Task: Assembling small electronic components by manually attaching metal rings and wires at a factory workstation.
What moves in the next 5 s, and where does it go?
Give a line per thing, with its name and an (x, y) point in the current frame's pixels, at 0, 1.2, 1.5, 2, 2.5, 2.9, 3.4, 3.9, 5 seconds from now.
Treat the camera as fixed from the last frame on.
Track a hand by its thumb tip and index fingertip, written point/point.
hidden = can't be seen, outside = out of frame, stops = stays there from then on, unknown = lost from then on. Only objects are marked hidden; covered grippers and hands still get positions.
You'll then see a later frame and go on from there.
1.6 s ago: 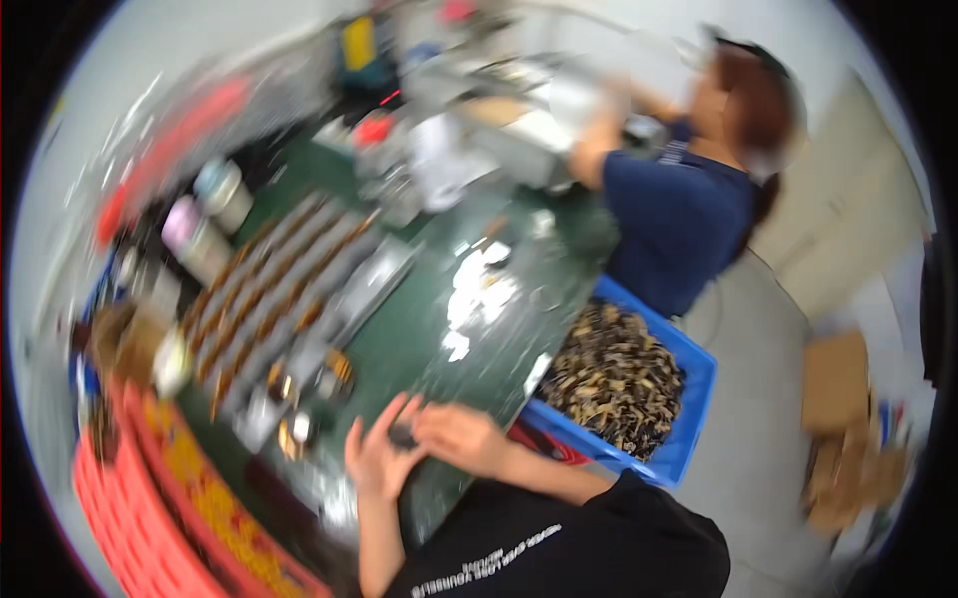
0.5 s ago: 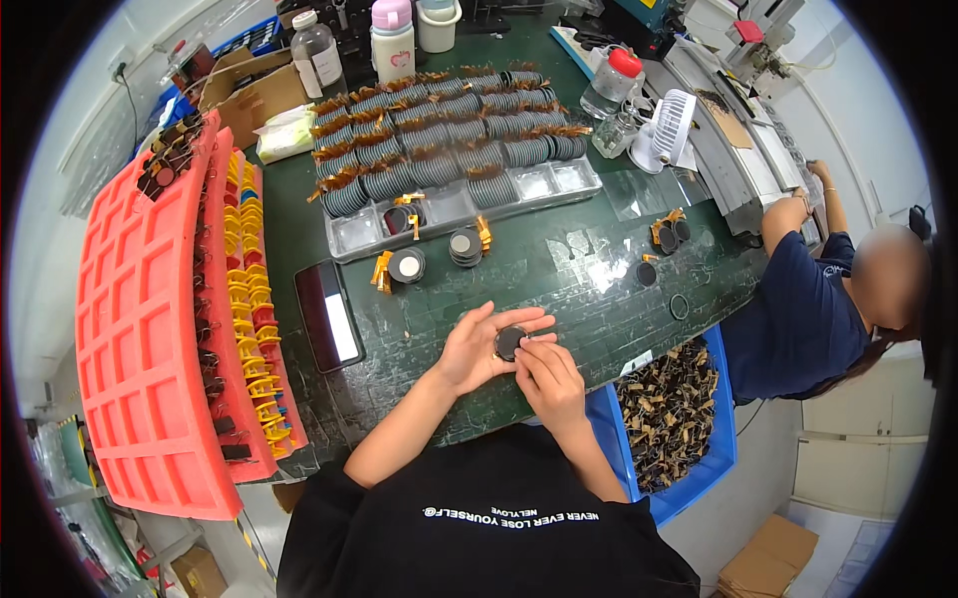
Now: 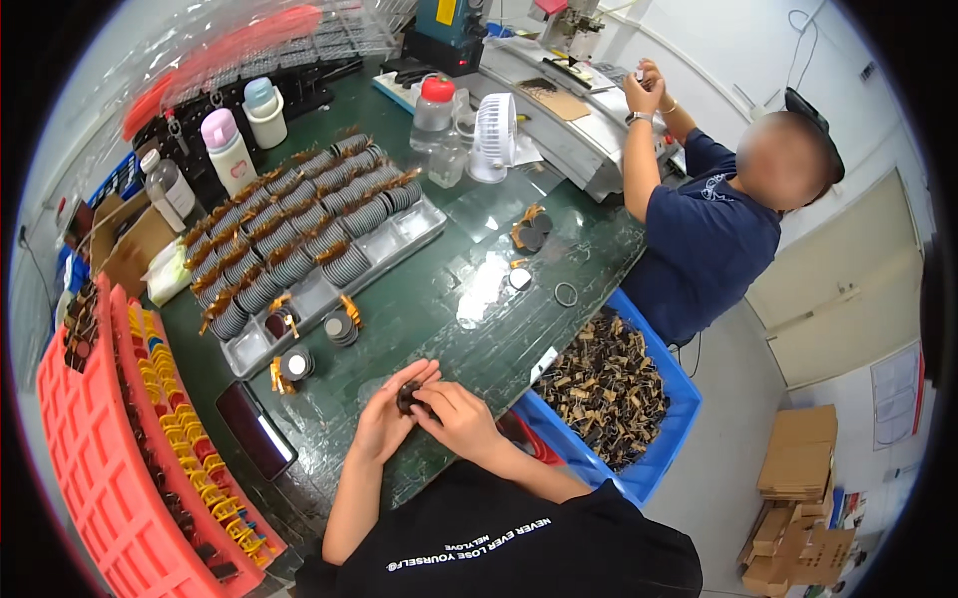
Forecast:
round black display module with metal rim: (409, 398) (392, 383) (405, 388) (477, 397) (489, 383) (500, 352) (479, 345) (480, 359) (450, 348)
black binder clip with tan tape: hidden hidden hidden hidden hidden (607, 331) (520, 342) (508, 356) (456, 366)
left hand: (393, 380)/(425, 361) (390, 376)/(396, 363) (414, 393)/(418, 380) (473, 428)/(452, 366) (488, 377)/(489, 370) (495, 343)/(498, 339) (474, 340)/(476, 333) (475, 350)/(475, 340) (455, 340)/(459, 328)
right hand: (417, 410)/(422, 392) outside (499, 369)/(486, 362) (493, 396)/(488, 381) (596, 350)/(610, 340) (617, 332)/(614, 329) (531, 355)/(534, 327) (523, 353)/(523, 350) (604, 334)/(603, 330)

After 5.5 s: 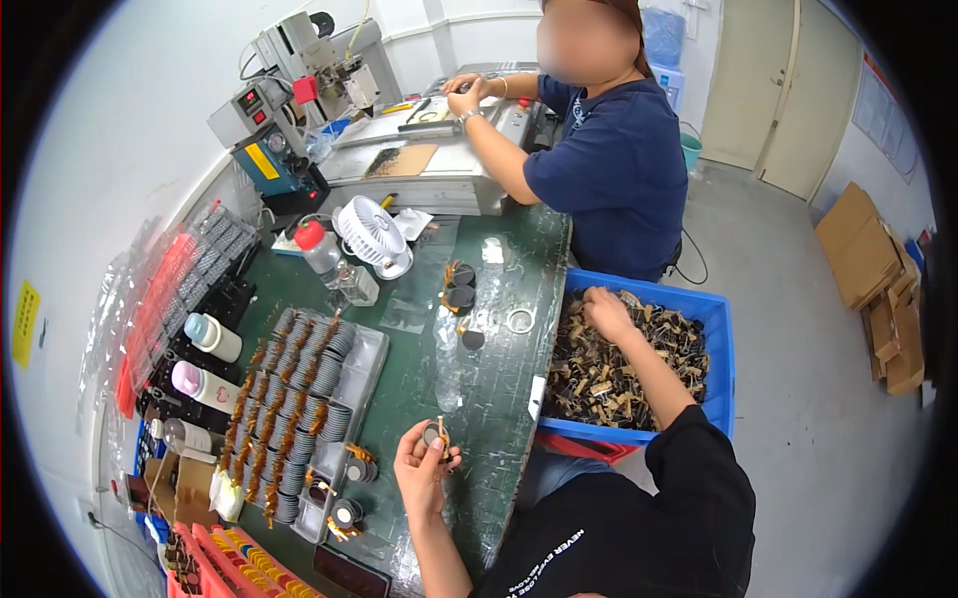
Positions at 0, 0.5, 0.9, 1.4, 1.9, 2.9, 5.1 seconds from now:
round black display module with metal rim: (434, 440) (444, 442) (451, 436) (461, 442) (468, 446) (420, 463) hidden
black binder clip with tan tape: (446, 446) (456, 449) (462, 452) (448, 457) (451, 460) (415, 480) hidden
black binder clip with tan tape: hidden (566, 366) (491, 404) (489, 421) (488, 427) (431, 451) hidden
left hand: (437, 438)/(428, 422) (448, 441)/(438, 421) (457, 436)/(444, 416) (468, 446)/(451, 421) (474, 451)/(460, 424) (429, 466)/(417, 445) unknown
right hand: (589, 318)/(591, 314) (580, 356)/(583, 352) (504, 399)/(495, 358) (498, 401)/(491, 382) (497, 405)/(499, 391) (446, 409)/(436, 368) unknown

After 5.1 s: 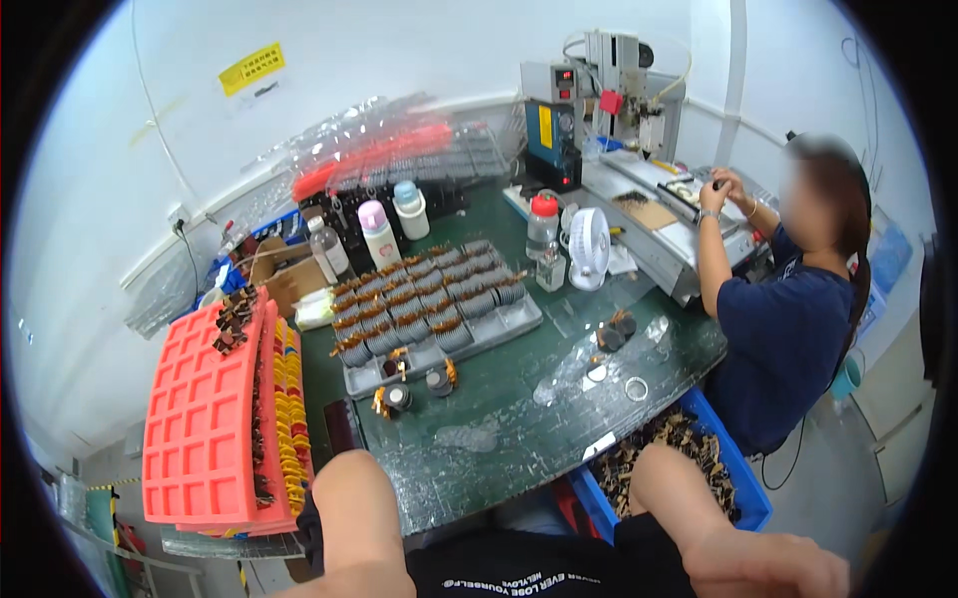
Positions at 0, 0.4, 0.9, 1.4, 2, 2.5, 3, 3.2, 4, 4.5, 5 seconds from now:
thin metal ring: (636, 389) (636, 389) (636, 389) (636, 389) (641, 397) (559, 447) (509, 431) (486, 426) (462, 416) stops
round black display disc with ribbon cable: (596, 377) (596, 377) (596, 377) (596, 377) (596, 377) (596, 377) (611, 372) (609, 372) (478, 421) stops

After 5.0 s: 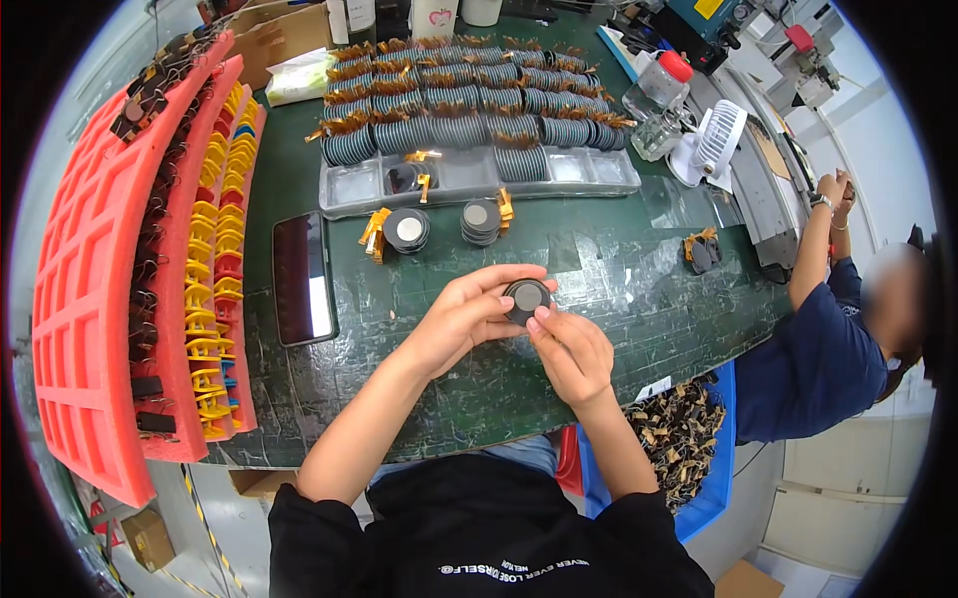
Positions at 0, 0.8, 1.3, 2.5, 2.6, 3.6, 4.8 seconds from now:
thin metal ring: (525, 300) (524, 297) (522, 296) (458, 264) (458, 265) (486, 288) (497, 297)
round black display disc with ribbon cable: (527, 299) (526, 295) (522, 295) (463, 266) (463, 267) (488, 289) (497, 296)
left hand: (512, 299)/(543, 271) (516, 289)/(540, 267) (516, 288)/(539, 265) (454, 253)/(457, 235) (458, 256)/(461, 236) (470, 262)/(507, 261) (479, 252)/(526, 276)
right hand: (537, 330)/(537, 321) (541, 330)/(538, 310) (543, 322)/(534, 307) (483, 292)/(506, 252) (483, 292)/(503, 259) (528, 319)/(534, 300) (569, 312)/(578, 303)

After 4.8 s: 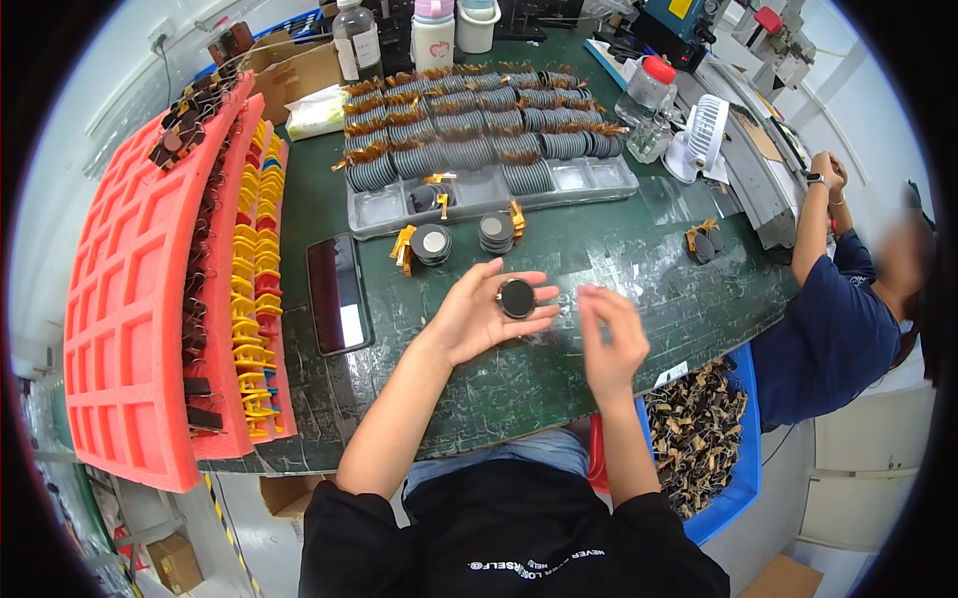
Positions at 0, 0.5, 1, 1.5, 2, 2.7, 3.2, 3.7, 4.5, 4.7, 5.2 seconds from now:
thin metal ring: (516, 299) (528, 307) (526, 307) (560, 309) (504, 274) (528, 296) (530, 299) (528, 293) (534, 302) (536, 307) (529, 309)
round black display disc with ribbon cable: (516, 298) (528, 306) (526, 307) (560, 309) (502, 273) (528, 296) (531, 298) (528, 291) (534, 300) (536, 306) (529, 307)
black binder clip with tan tape: hidden hidden hidden hidden hidden (744, 365) (583, 326) (582, 304) (566, 321) (561, 319) (548, 317)
left hand: (497, 259)/(542, 278) (503, 258)/(559, 284) (503, 262)/(558, 287) (538, 303)/(560, 303) (500, 272)/(505, 274) (525, 289)/(527, 284) (540, 304)/(532, 284) (541, 298)/(532, 273) (544, 309)/(539, 283) (546, 318)/(545, 291) (537, 320)/(537, 291)
right hand: (583, 306)/(590, 297) (540, 329)/(545, 317) (533, 332)/(541, 318) (567, 329)/(578, 319) (686, 372)/(695, 374) (747, 372)/(747, 362) (603, 330)/(599, 321) (595, 326)/(598, 287) (590, 323)/(586, 317) (587, 322)/(582, 317) (572, 319)/(569, 317)

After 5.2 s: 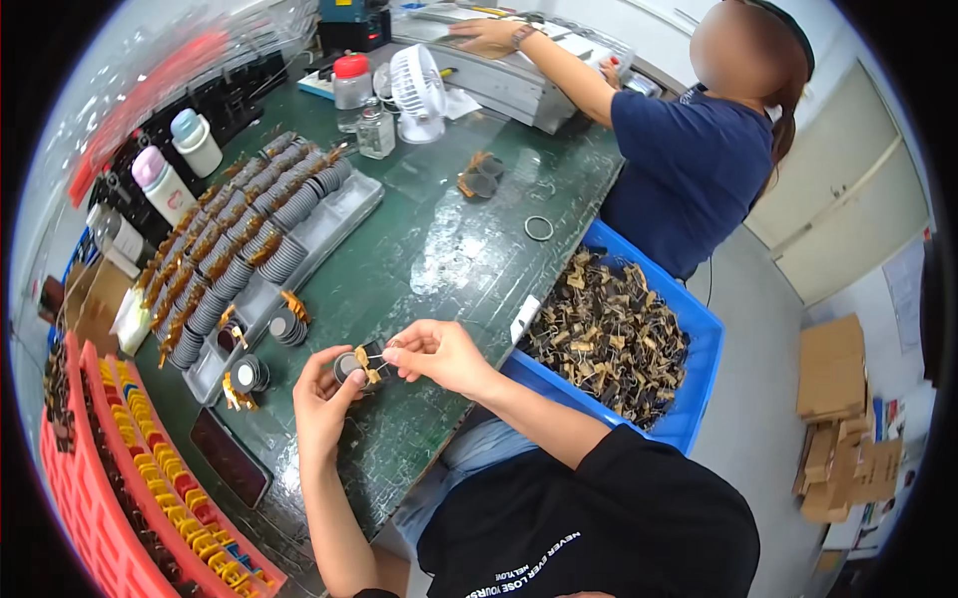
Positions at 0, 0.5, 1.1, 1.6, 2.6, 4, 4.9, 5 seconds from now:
thin metal ring: (350, 369) (322, 368) (321, 366) (366, 370) (370, 383) (395, 404) stops
round black display disc with ribbon cable: (349, 368) (320, 366) (321, 366) (367, 371) (370, 385) (395, 404) stops
black binder clip with tan tape: (370, 363) (347, 377) (338, 389) (344, 377) (340, 386) (380, 403) (390, 416) (391, 416)
black binder clip with tan tape: hidden hidden hidden (473, 327) (394, 372) (415, 407) (410, 396) (411, 396)
left hand: (362, 373)/(348, 349) (328, 364)/(326, 339) (327, 362)/(320, 340) (369, 378)/(347, 340) (369, 371)/(368, 363) (405, 393)/(410, 387) (394, 383)/(398, 386) (396, 383)/(400, 386)
right hand: (387, 351)/(391, 347) (565, 274)/(558, 285) (552, 308)/(562, 306) (492, 336)/(491, 298) (412, 368)/(410, 354) (385, 258)/(399, 259) (384, 261)/(400, 263) unknown

